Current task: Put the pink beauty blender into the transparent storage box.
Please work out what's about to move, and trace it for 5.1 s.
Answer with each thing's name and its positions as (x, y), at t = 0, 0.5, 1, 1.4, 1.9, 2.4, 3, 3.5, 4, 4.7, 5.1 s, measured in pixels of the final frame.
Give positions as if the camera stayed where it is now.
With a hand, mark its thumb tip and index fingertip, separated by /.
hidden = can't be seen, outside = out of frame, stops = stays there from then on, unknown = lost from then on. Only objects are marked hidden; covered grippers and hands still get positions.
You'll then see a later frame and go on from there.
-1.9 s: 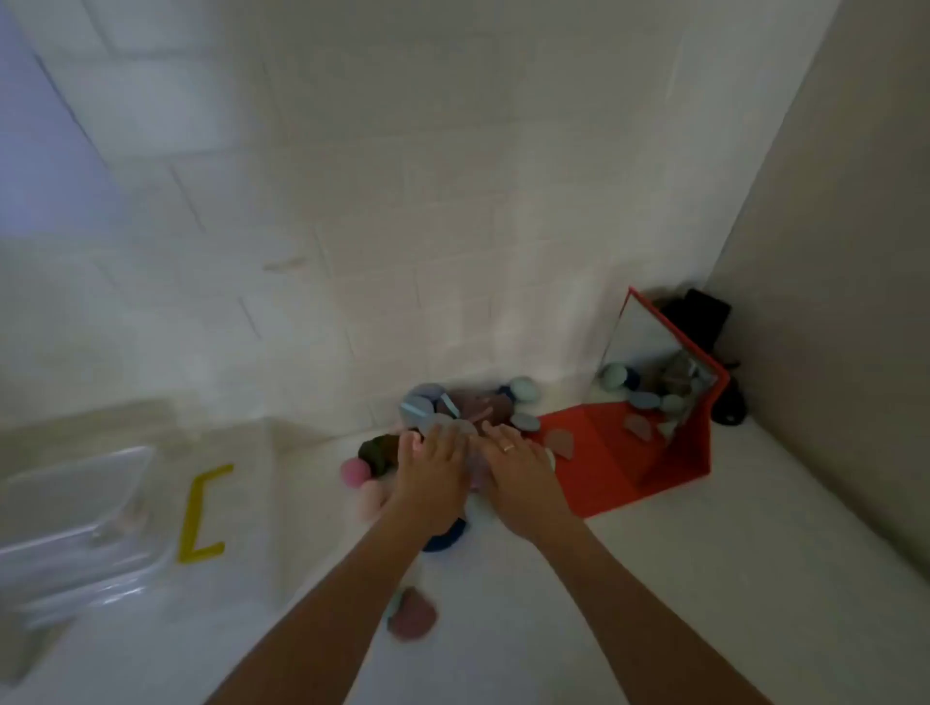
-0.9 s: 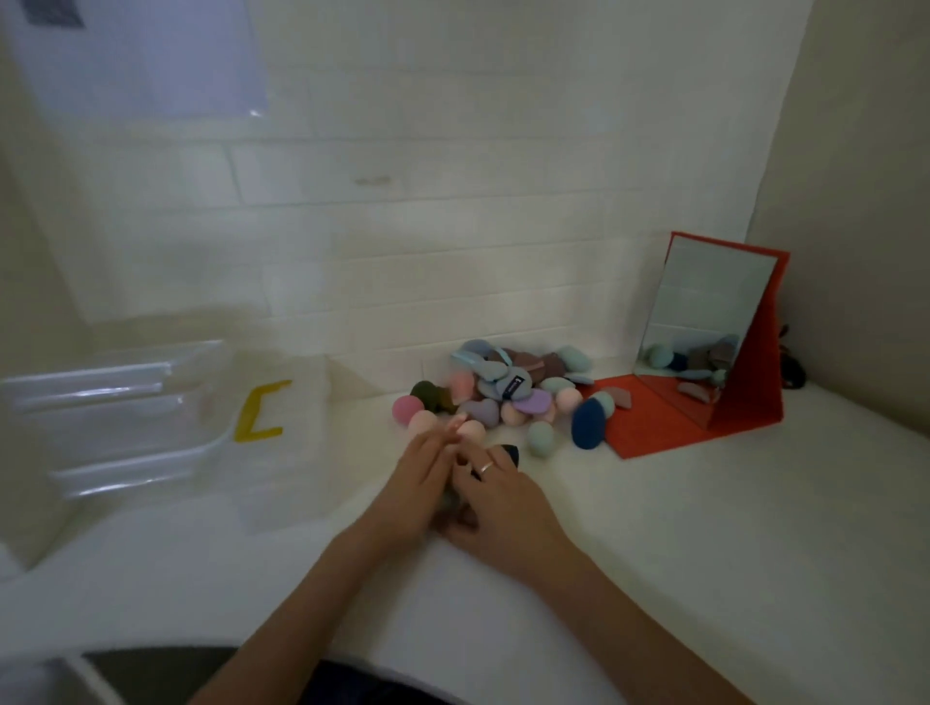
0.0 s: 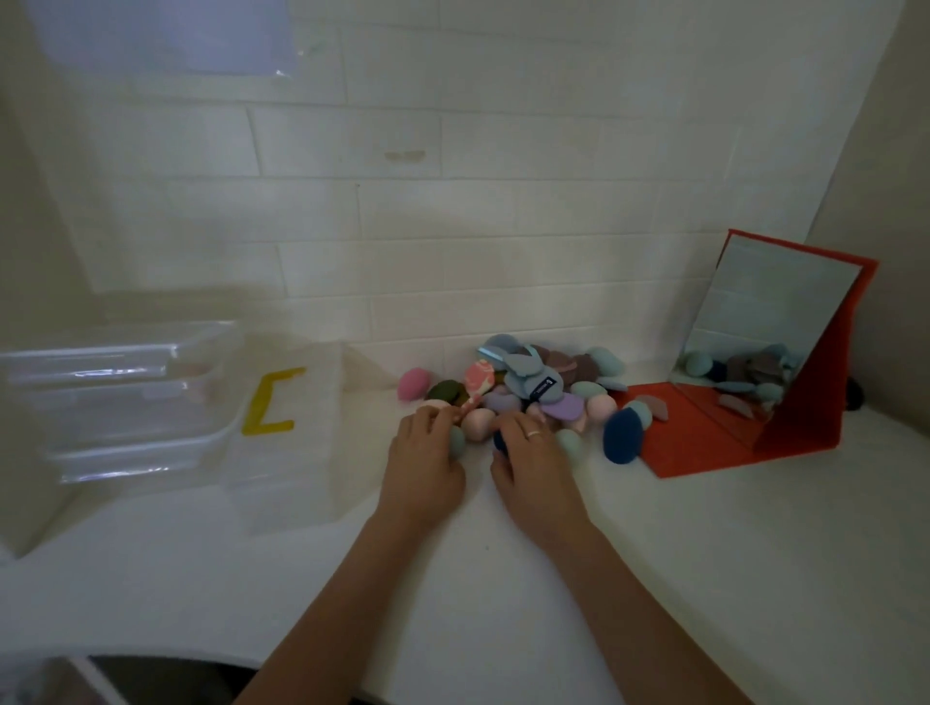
clear storage box with hinged lid: (128, 390) (128, 390) (128, 390) (128, 390) (153, 371) (216, 323) (510, 383) (533, 473) (438, 507) (434, 491) (406, 483)
clear box with yellow handle: (285, 430) (285, 430) (304, 428) (293, 429) (289, 440) stops
pale pink beauty blender: (196, 388) (196, 388) (196, 388) hidden hidden hidden hidden hidden hidden (452, 482) (432, 444)
left hand: (445, 461)/(453, 414) (332, 449)/(303, 418) (345, 478)/(312, 444) (227, 422)/(210, 388) (219, 400)/(185, 384) (293, 408)/(264, 388) (546, 492)/(540, 449) (581, 593)/(570, 576) (549, 611)/(524, 582) (370, 461)/(386, 414) (316, 471)/(341, 394)
right hand: (497, 452)/(492, 423) (376, 453)/(363, 417) (350, 457)/(350, 420) (336, 428)/(352, 400) (253, 411)/(238, 373) (292, 333)/(278, 289) (547, 380)/(537, 361) (536, 491)/(527, 481) (501, 519)/(449, 497) (446, 490)/(449, 478) (430, 451)/(435, 437)

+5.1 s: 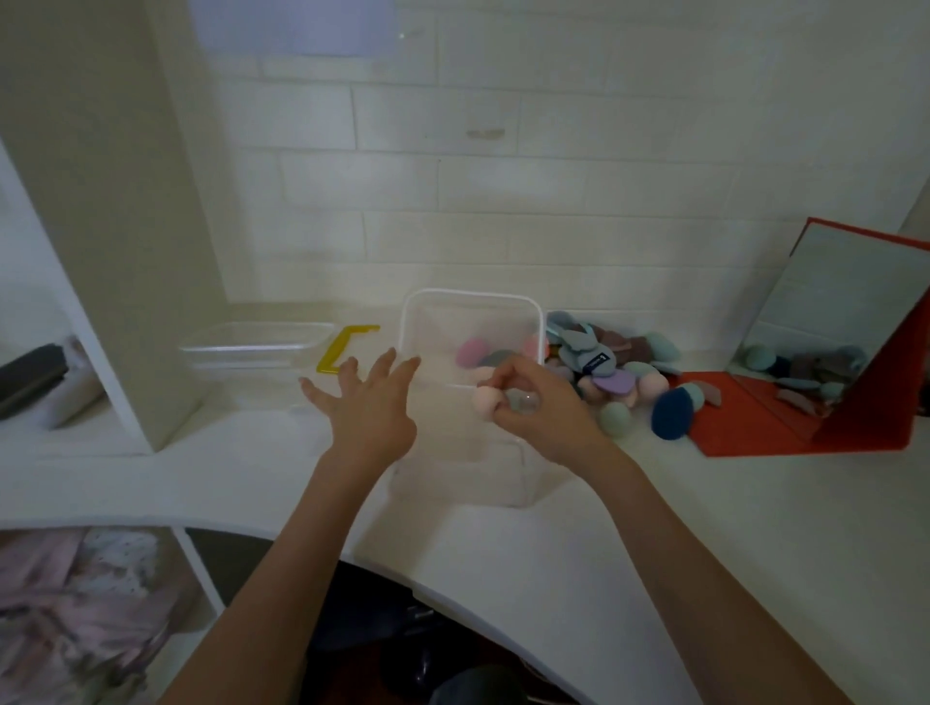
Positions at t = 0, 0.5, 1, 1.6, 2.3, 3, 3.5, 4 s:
clear storage box with hinged lid: (465, 429) (475, 420) (481, 432) (445, 434) (445, 434) (389, 429) (379, 419) (386, 414)
clear box with yellow handle: (353, 375) (356, 377) (360, 362) (262, 272) (225, 331) stops
pale pink beauty blender: (488, 401) (517, 405) (509, 408) (475, 410) (415, 408) (392, 394) (346, 425) (345, 425)
left hand: (388, 411)/(412, 348) (397, 436)/(379, 369) (373, 358)/(361, 327) (298, 317)/(283, 286) (311, 377)/(321, 362) (326, 412)/(347, 369) (349, 419)/(349, 388) (346, 418)/(360, 417)
right hand: (489, 403)/(495, 390) (516, 410)/(521, 392) (509, 413)/(515, 396) (475, 412)/(481, 397) (417, 409)/(419, 393) (388, 401)/(387, 376) (357, 430)/(353, 412) (370, 418)/(364, 400)

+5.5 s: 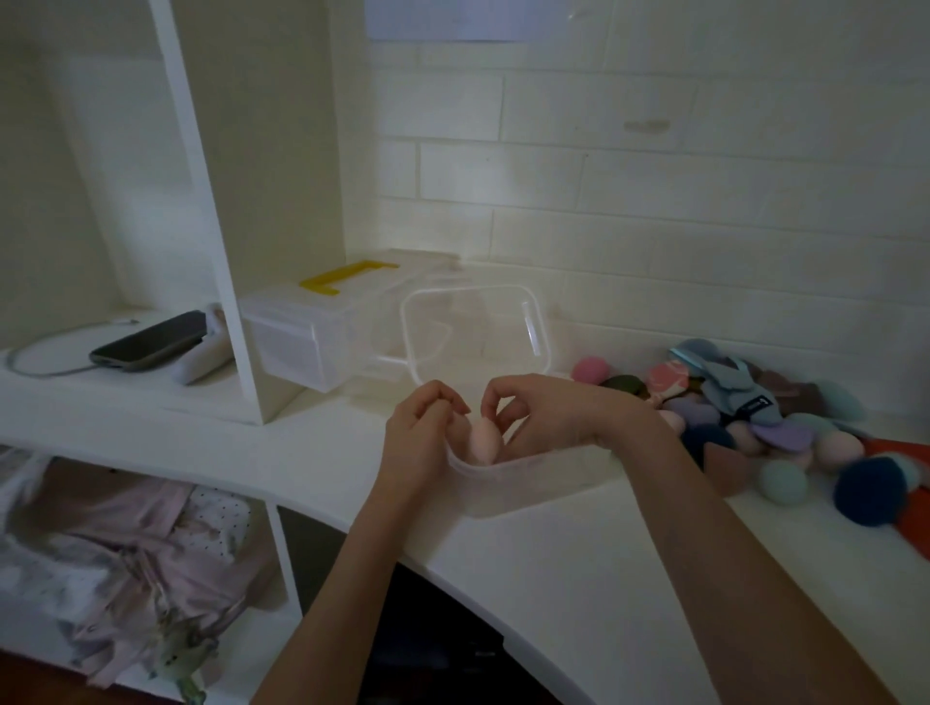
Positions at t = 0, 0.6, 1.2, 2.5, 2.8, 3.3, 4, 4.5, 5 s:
pale pink beauty blender: (458, 433) (460, 433) (462, 433) hidden hidden hidden hidden hidden (454, 414)
pale pink beauty blender: (484, 440) (467, 442) (469, 450) hidden hidden hidden hidden hidden (459, 434)
pale pink beauty blender: (670, 423) (670, 423) hidden (492, 439) (481, 450) (496, 445) (472, 465) (465, 475) (460, 477)
left hand: (445, 416)/(462, 418) (475, 412)/(471, 418) (457, 414)/(463, 417) (459, 421)/(456, 429) (460, 429)/(458, 435) (477, 443)/(481, 435) (475, 430)/(475, 419) (468, 425)/(475, 423) (441, 390)/(470, 380)
right hand: (503, 462)/(483, 427) (473, 450)/(475, 432) (503, 429)/(493, 421) (491, 453)/(471, 424) (480, 451)/(460, 451) (499, 460)/(486, 430) (482, 449)/(481, 430) (485, 468)/(481, 446) (479, 467)/(470, 453)

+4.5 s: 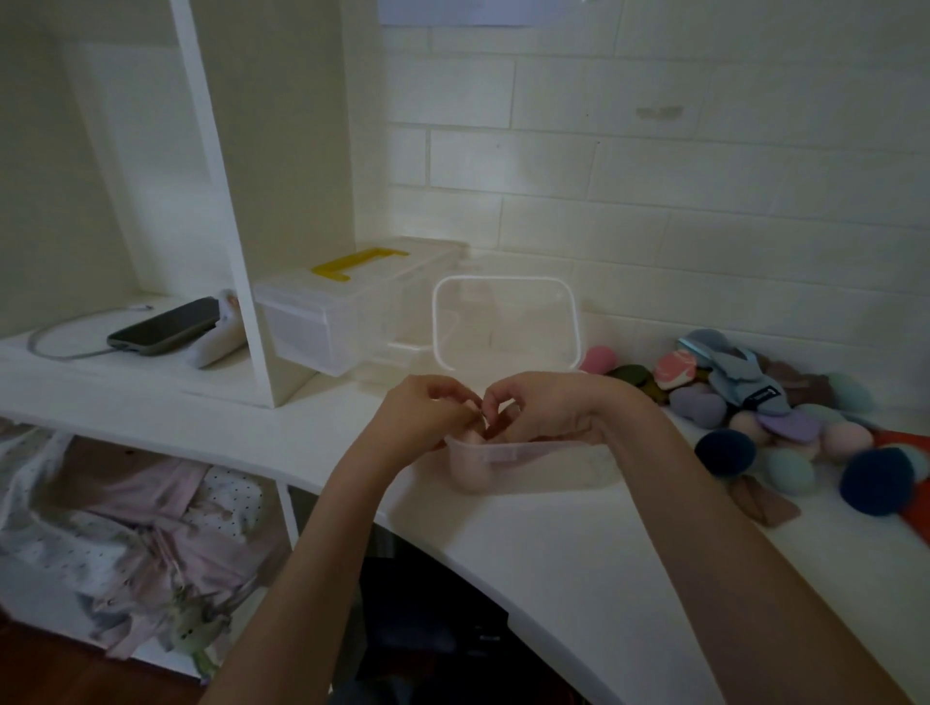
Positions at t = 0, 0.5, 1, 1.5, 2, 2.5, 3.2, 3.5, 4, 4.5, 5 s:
pale pink beauty blender: (847, 440) (847, 440) (847, 440) (847, 440) (847, 440) (847, 440) (856, 431) (835, 439) (835, 383) (845, 362) (714, 334)
pale pink beauty blender: (748, 427) (748, 427) (748, 427) (748, 427) (748, 427) (748, 427) (744, 403) (742, 394) (740, 381) (784, 348) (619, 263)
left hand: (476, 411)/(483, 409) (449, 375)/(478, 367) (445, 375)/(470, 352) (451, 388)/(478, 394) (457, 374)/(470, 385) (457, 358)/(476, 351) (763, 442)/(763, 415) (758, 422)/(744, 404) (739, 395)/(735, 368) (754, 326)/(786, 351) (629, 211)/(625, 261)
right hand: (492, 453)/(488, 430) (486, 451)/(477, 437) (483, 425)/(488, 414) (476, 436)/(479, 417) (484, 422)/(479, 415) (495, 373)/(493, 382) (841, 410)/(836, 384) (792, 432)/(802, 416) (840, 413)/(822, 362) (782, 368)/(765, 322) (693, 341)/(681, 307)

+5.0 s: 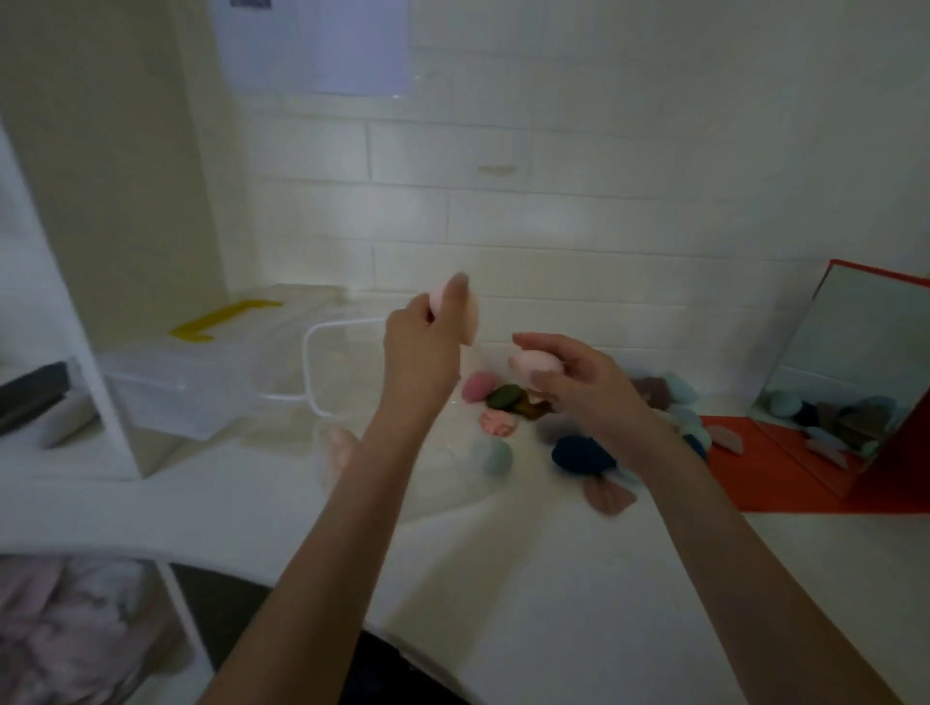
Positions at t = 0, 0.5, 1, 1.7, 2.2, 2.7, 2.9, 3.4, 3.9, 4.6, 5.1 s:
pale pink beauty blender: (535, 366) (388, 425) (379, 444) (372, 443) stops
pale pink beauty blender: (456, 311) (335, 359) (375, 376) (400, 399) (404, 406) (395, 445) (387, 457) (380, 458) stops
pale pink beauty blender: hidden hidden hidden hidden hidden hidden hidden hidden (384, 414) (404, 404) (394, 460)
left hand: (454, 270)/(462, 309) (328, 323)/(336, 377) (390, 364)/(379, 394) (377, 379)/(375, 388) (386, 421)/(383, 401) (381, 416)/(376, 407) (379, 415)/(378, 408) (371, 412)/(376, 411) (390, 415)/(396, 390) (399, 446)/(392, 420) (383, 431)/(398, 420)
right hand: (526, 371)/(515, 343) (386, 427)/(391, 404) (383, 436)/(383, 416) (388, 425)/(378, 400) (402, 411)/(407, 388) (399, 438)/(387, 434) (389, 462)/(387, 442) (381, 452)/(371, 445) (394, 451)/(390, 432) (398, 421)/(400, 393) (403, 466)/(391, 448)

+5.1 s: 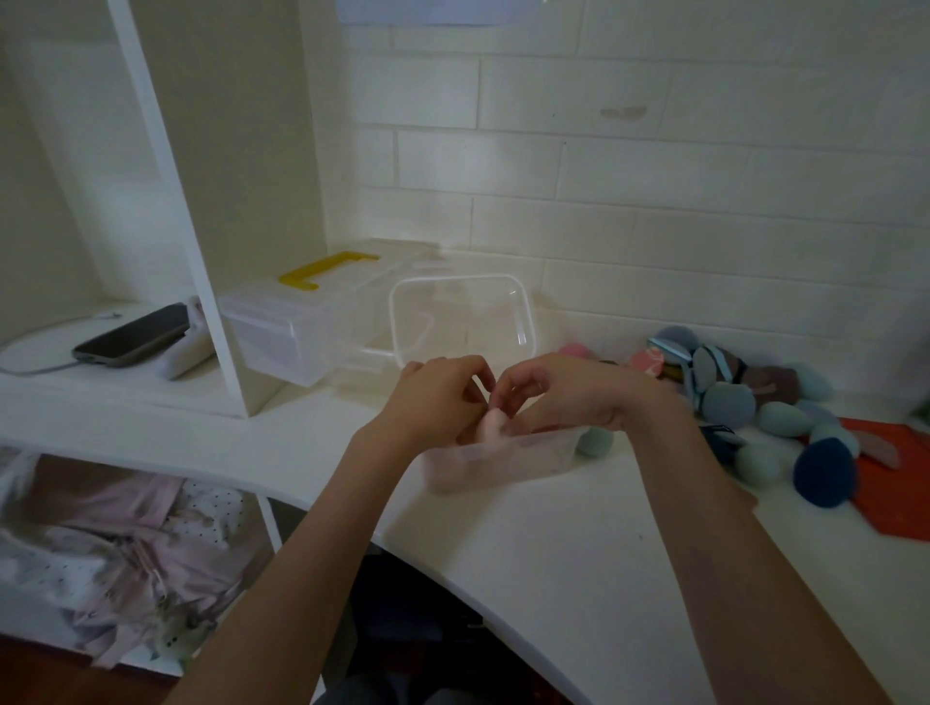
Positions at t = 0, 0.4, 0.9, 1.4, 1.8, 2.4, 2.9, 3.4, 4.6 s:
pale pink beauty blender: (494, 427) (487, 445) (485, 452) stops
left hand: (478, 396)/(493, 386) (479, 397)/(494, 390) (479, 393)/(496, 392) (474, 396)/(486, 393) (465, 331)/(483, 327) (449, 328)/(465, 336) (560, 330)/(564, 322) (684, 386)/(685, 387) (732, 400)/(703, 406)
right hand: (501, 435)/(489, 415) (513, 456)/(491, 437) (489, 449)/(488, 434) (479, 441)/(481, 433) (498, 395)/(500, 399) (486, 405)/(489, 418) (655, 348)/(631, 341) (778, 369)/(752, 351) (722, 385)/(703, 377)

